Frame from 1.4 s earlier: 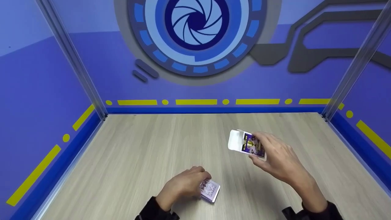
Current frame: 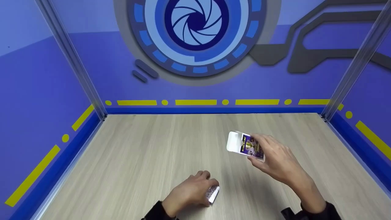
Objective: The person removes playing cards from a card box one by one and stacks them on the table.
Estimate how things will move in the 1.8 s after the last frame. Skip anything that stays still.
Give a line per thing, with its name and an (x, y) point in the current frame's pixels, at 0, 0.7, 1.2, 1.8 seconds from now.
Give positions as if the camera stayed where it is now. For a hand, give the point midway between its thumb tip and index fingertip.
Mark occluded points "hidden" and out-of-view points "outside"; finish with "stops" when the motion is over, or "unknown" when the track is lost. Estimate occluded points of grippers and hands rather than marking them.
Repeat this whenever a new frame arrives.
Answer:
purple and white card box: (248, 145) (248, 151) (243, 169) (242, 177)
left hand: (216, 198) (201, 167) (192, 161) (186, 165)
right hand: (251, 149) (251, 155) (251, 172) (250, 179)

